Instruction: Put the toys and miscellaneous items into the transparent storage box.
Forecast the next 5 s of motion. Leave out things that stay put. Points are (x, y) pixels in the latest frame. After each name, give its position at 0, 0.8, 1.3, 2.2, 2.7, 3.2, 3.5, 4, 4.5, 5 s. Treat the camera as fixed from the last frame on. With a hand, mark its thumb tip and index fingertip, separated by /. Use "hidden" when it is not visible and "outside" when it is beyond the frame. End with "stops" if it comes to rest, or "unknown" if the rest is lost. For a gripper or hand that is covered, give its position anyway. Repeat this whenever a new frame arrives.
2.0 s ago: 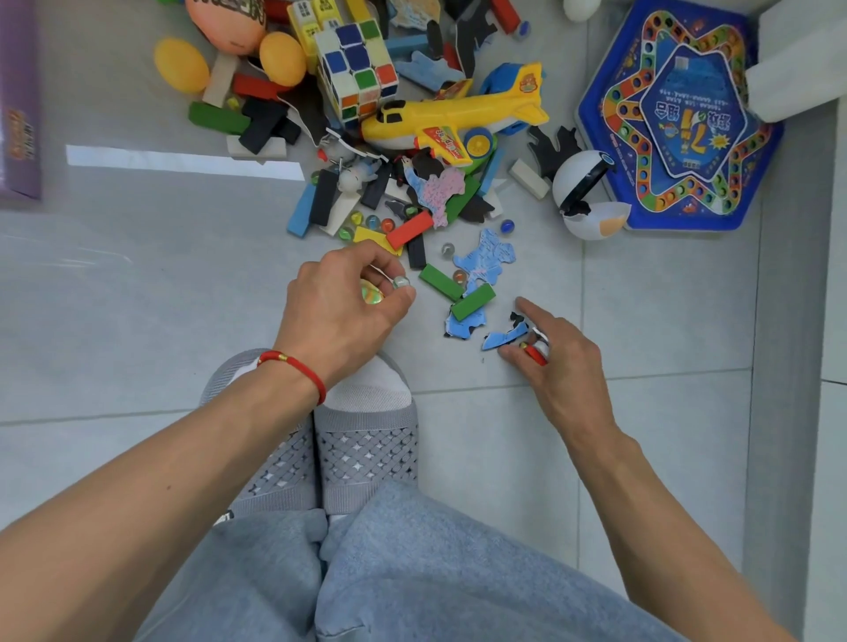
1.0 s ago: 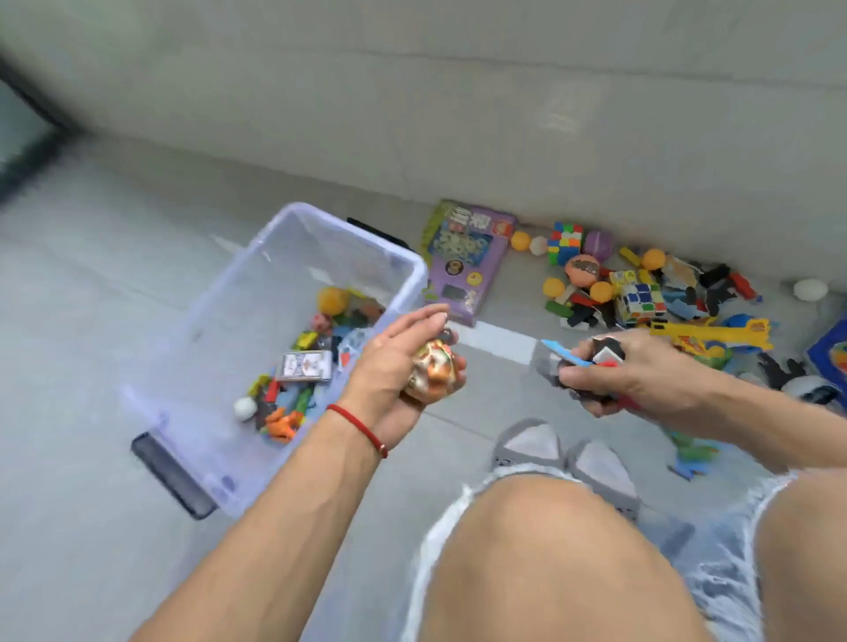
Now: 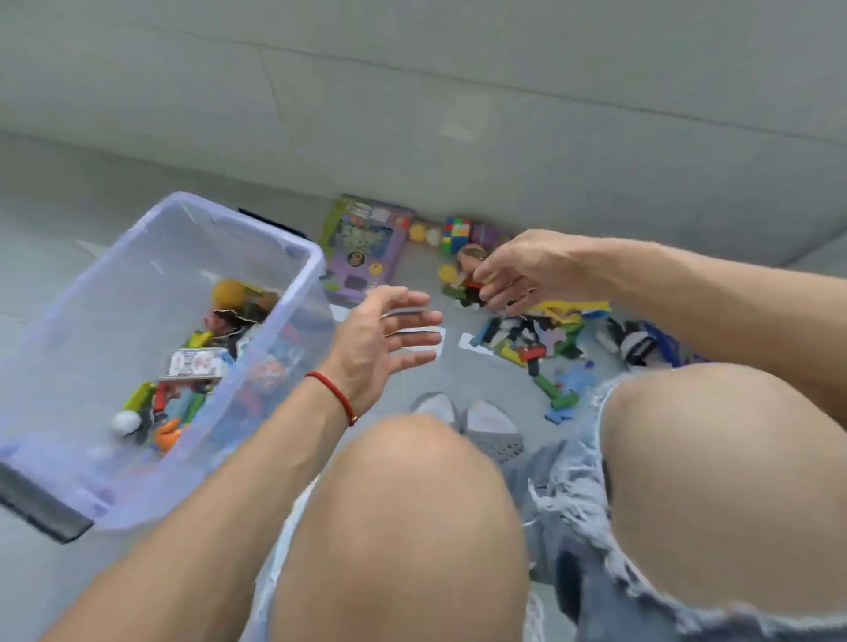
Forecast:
green block: (547, 387) (552, 388) (547, 379) hidden hidden (569, 362) (529, 352) (519, 364) (486, 367) (441, 372)
green block: (565, 400) (565, 399) hidden hidden hidden (628, 412) hidden hidden hidden hidden
small blue puzzle piece: (557, 414) (563, 414) (593, 425) (600, 399) (617, 401) (636, 404) (606, 394) (596, 383) (584, 370) (569, 354)
large blue puzzle piece: (577, 379) (577, 379) (577, 379) (577, 379) (577, 379) (577, 379) (577, 379) (577, 379) (577, 373) (566, 332)
blue marble: (592, 365) (592, 365) (592, 365) (592, 365) (612, 370) (635, 376) (623, 377) (605, 377) hidden hidden
small white die: hidden hidden (579, 404) hidden hidden (632, 385) hidden hidden hidden hidden
left hand: (406, 295)/(427, 305) (533, 383)/(552, 375) (544, 379)/(544, 369) (543, 381)/(548, 375) (559, 361)/(567, 355) (577, 358)/(565, 355) (546, 359)/(557, 360) (533, 368)/(542, 376) (546, 383)/(521, 372) (454, 353)/(462, 360)
right hand: (481, 276)/(482, 289) (547, 403)/(574, 388) (584, 417)/(588, 403) (593, 395)/(596, 382) (592, 360)/(597, 358) (631, 375)/(628, 379) (610, 374)/(603, 376) (596, 369)/(596, 371) (571, 377)/(593, 375) (552, 337)/(557, 344)

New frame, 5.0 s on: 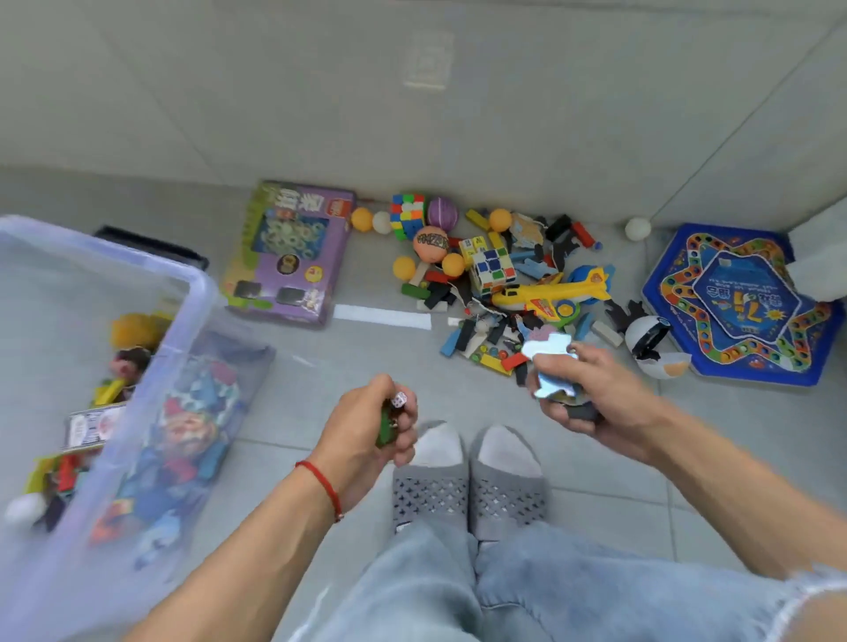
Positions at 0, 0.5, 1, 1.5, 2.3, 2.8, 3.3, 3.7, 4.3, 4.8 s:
green block: (386, 426) outside hidden hidden hidden hidden hidden hidden hidden hidden
large blue puzzle piece: (549, 351) (7, 374) (49, 494) stops
red block: (515, 360) (515, 360) (515, 360) (513, 360) (534, 375) (559, 386) (547, 380) (538, 375) (525, 369) (529, 380)
black block: (519, 371) (519, 371) (519, 371) (519, 371) (518, 366) (549, 373) (508, 365) (524, 396) (517, 358) (524, 369)
yellow block: (492, 363) (492, 363) (492, 363) (492, 363) (492, 363) (492, 363) (492, 363) (515, 389) hidden hidden
blue block: (451, 342) (451, 340) (451, 339) (451, 338) (437, 347) (439, 339) (442, 331) (450, 338) (464, 349) (475, 359)
black block: (466, 335) (466, 335) (466, 335) (466, 335) (443, 350) hidden hidden hidden hidden hidden
left hand: (402, 397)/(412, 409) outside (133, 356)/(163, 347) (456, 347)/(445, 330) (430, 353)/(432, 336) (438, 323)/(437, 321) (455, 325)/(446, 326) (472, 339)/(460, 336) (471, 350)/(459, 343) (480, 357)/(482, 333)
right hand: (531, 363)/(539, 370) outside (294, 120)/(307, 240) (527, 369)/(519, 353) (516, 374)/(530, 356) (536, 377)/(536, 373) (494, 371)/(513, 362) (510, 396)/(528, 394) (508, 362)/(516, 355) (517, 373)/(520, 362)

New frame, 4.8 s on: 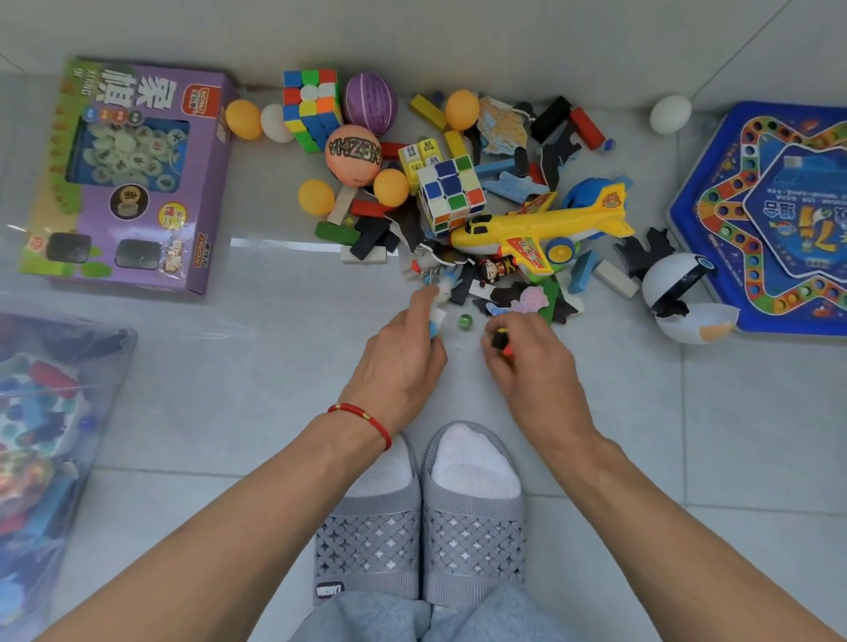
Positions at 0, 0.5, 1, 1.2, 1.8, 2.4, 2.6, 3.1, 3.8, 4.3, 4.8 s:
red block: (508, 351) (608, 350) (552, 329) (554, 329) (569, 351) (584, 353) (422, 364) hidden hidden hidden hidden
black block: (500, 340) (605, 335) (546, 317) (548, 318) (564, 337) (578, 331) (454, 286) hidden hidden hidden hidden
yellow block: hidden (592, 335) (556, 336) (543, 337) (550, 342) (567, 340) (440, 310) hidden hidden hidden hidden
blue block: (433, 328) hidden hidden hidden hidden (398, 337) (235, 448) hidden hidden hidden hidden
white block: (437, 315) (452, 313) (466, 311) (471, 312) (472, 331) (411, 339) (249, 432) hidden hidden hidden hidden
pink and blue puzzle piece: (528, 302) (528, 302) (528, 302) (512, 335) (503, 353) (488, 369) (228, 479) hidden hidden hidden hidden
green block: (548, 299) (548, 299) (534, 304) (529, 306) (533, 325) (529, 328) (338, 329) hidden hidden hidden hidden
left hand: (436, 332)/(438, 295) (481, 329)/(470, 307) (478, 309)/(480, 304) (479, 311)/(478, 298) (479, 328)/(483, 312) (440, 354)/(453, 333) (236, 403)/(288, 368) unknown
right hand: (491, 348)/(495, 334) (569, 325)/(570, 323) (538, 328)/(550, 300) (533, 324)/(543, 308) (528, 329)/(527, 334) (511, 341)/(541, 341) (373, 340)/(402, 323) unknown

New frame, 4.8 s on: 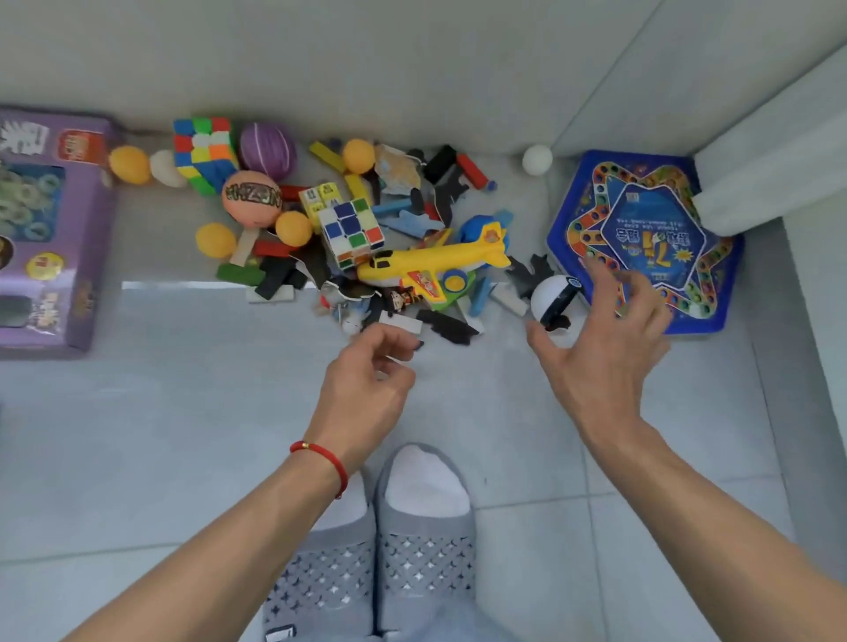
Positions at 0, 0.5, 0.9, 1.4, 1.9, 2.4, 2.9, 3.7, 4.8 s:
white and black capsule ball: (557, 303) (493, 385) (403, 379) (398, 375) (412, 371) (410, 371) (432, 389) (186, 464) outside
white block: (510, 299) (510, 299) (514, 301) (520, 302) (527, 304) (537, 391) (537, 391) (296, 475) hidden
dark jagged puzzle piece: (528, 274) (528, 274) (543, 265) (510, 274) (510, 291) (561, 312) (559, 312) hidden hidden
blue block: (480, 297) (480, 297) (480, 297) (493, 287) (506, 279) hidden hidden (350, 460) hidden
left hand: (402, 374)/(420, 348) (488, 346)/(492, 349) (433, 359)/(428, 338) (430, 349)/(424, 334) (440, 338)/(438, 330) (437, 338)/(436, 332) (473, 366)/(465, 358) outside unknown
right hand: (534, 321)/(593, 266) (468, 410)/(484, 340) (475, 294)/(504, 271) (507, 317)/(509, 301) (499, 303)/(522, 286) (546, 308)/(568, 309) (561, 311)/(569, 302) (326, 456)/(345, 437) outside

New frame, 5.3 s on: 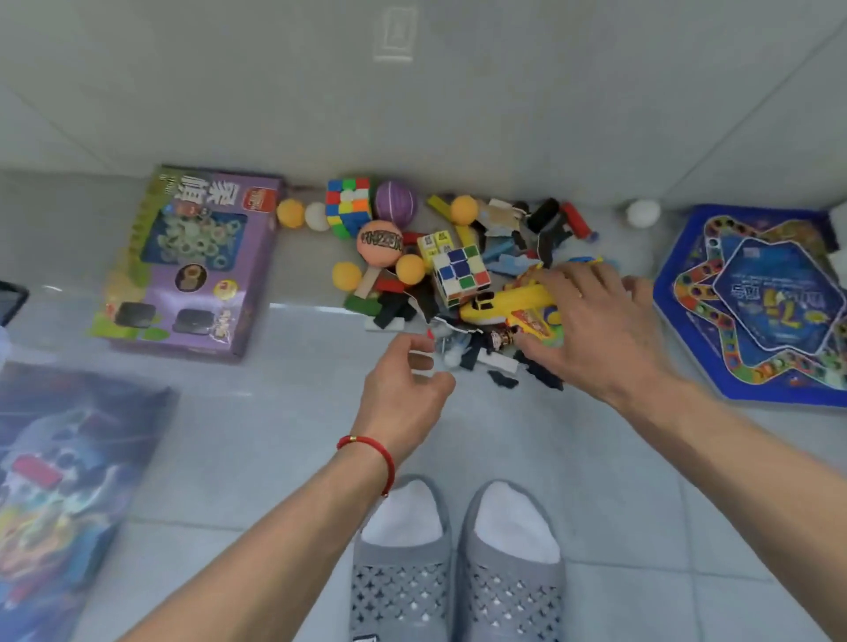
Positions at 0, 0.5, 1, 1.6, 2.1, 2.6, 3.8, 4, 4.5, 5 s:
yellow toy airplane: (527, 302) (551, 257) (376, 370) outside outside stops
white-edged Rubik's cube: (461, 271) (461, 271) (456, 270) (271, 268) outside stops
green and white toy: (548, 333) (548, 333) (548, 333) (548, 333) (548, 333) (535, 332) (508, 328) (502, 334) (599, 329) (558, 365)
white block: (498, 361) (498, 361) (498, 361) (498, 361) (498, 361) (498, 361) (498, 361) (498, 361) (498, 361) (461, 385)
blue and black puzzle piece: hidden (458, 321) hidden hidden hidden hidden (455, 290) (428, 304) hidden hidden
left hand: (446, 369)/(439, 342) (462, 354)/(462, 339) (384, 344)/(377, 329) outside unknown
right hand: (524, 337)/(542, 282) (577, 257)/(576, 232) (443, 263)/(457, 236) outside/(31, 277) unknown

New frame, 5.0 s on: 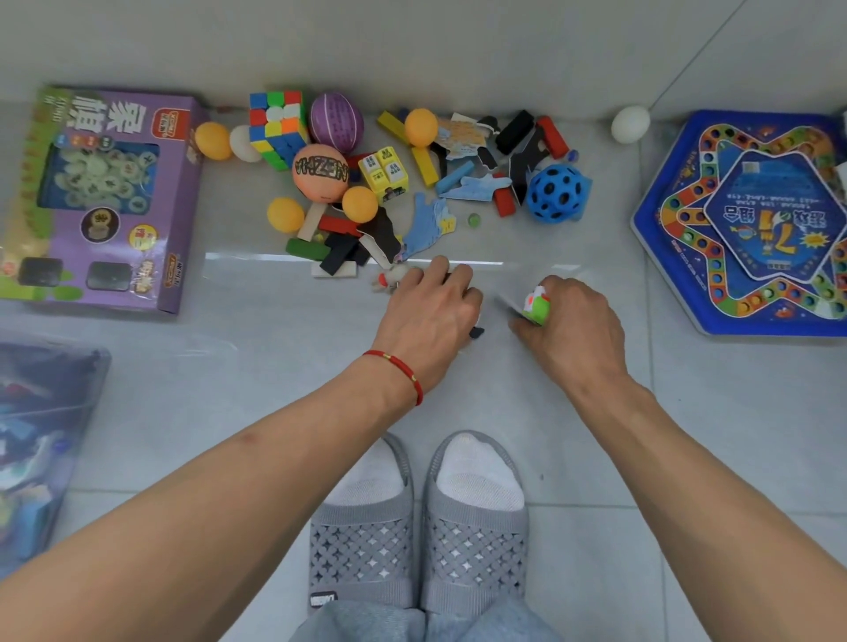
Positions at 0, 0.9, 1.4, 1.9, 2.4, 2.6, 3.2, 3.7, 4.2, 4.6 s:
green and white toy: (536, 306) (517, 344) outside outside stops
long black puzzle piece: (513, 307) (432, 400) hidden hidden hidden hidden hidden hidden hidden hidden
white block: (416, 336) (278, 420) outside hidden hidden hidden hidden hidden hidden hidden
blue and black puzzle piece: hidden (300, 407) outside hidden hidden hidden hidden hidden hidden hidden
peach printed ball: (320, 173) (320, 173) (320, 173) (320, 173) (320, 173) (309, 179) (269, 271) (262, 272) (260, 258) (213, 278)
orange ping-pong ball: (285, 214) (285, 214) (285, 214) (285, 214) (285, 214) (284, 209) (244, 226) (235, 210) (229, 189) (177, 202)
orange ping-pong ball: (359, 204) (359, 204) (359, 204) (359, 204) (359, 204) (359, 204) (359, 204) (365, 212) (325, 132) (347, 123)
left hand: (446, 331)/(450, 315) (324, 422)/(308, 410) unknown
right hand: (514, 319)/(537, 305) (398, 444)/(394, 376) unknown

